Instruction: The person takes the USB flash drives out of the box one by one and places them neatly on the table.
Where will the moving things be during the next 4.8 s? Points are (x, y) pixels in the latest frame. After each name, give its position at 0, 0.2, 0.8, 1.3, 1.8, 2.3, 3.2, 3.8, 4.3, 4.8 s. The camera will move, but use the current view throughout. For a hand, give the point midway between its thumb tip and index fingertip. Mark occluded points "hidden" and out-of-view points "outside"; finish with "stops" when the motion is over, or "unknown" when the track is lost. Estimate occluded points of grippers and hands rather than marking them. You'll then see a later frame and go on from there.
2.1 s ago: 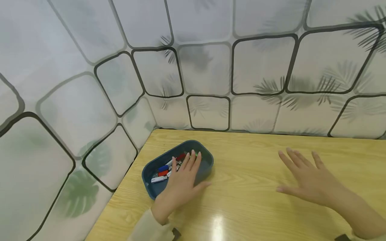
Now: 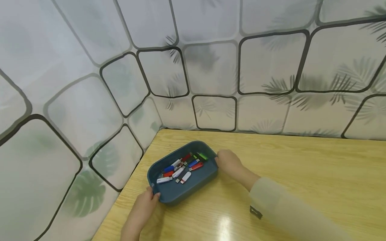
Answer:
dark blue plastic tray: (183, 172) (184, 172) (191, 173) (203, 173) (215, 174) (230, 176) (254, 180) (267, 185) stops
left hand: (157, 193) (158, 195) (165, 197) (176, 196) (186, 190) (195, 188) (214, 187) (223, 182) (224, 185) (226, 186)
right hand: (217, 161) (219, 161) (226, 162) (238, 163) (252, 165) (269, 173) (301, 189) (315, 203) (316, 202) unknown

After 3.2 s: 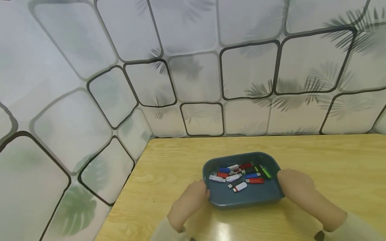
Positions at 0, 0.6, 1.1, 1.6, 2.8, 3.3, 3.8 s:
dark blue plastic tray: (243, 179) (255, 184) stops
left hand: (206, 190) (214, 184) (215, 187) (217, 188) (217, 194) stops
right hand: (285, 184) (298, 196) (299, 195) unknown

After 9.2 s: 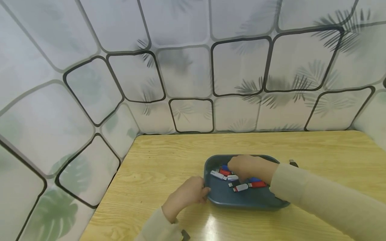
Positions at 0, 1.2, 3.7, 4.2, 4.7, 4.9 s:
white USB drive with red end: (241, 187) (248, 186) hidden hidden (310, 166) (310, 166)

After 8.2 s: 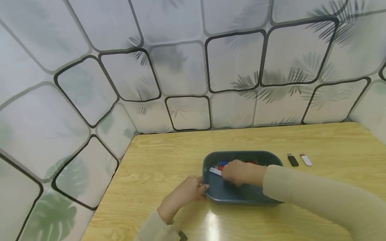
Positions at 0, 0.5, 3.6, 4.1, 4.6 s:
dark gray USB flash drive: (234, 178) (235, 176) hidden (319, 159) (319, 159)

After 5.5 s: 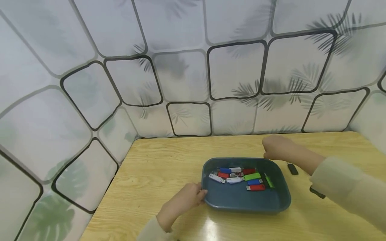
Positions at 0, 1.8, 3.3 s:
bright red USB flash drive: (256, 187) hidden (278, 162)

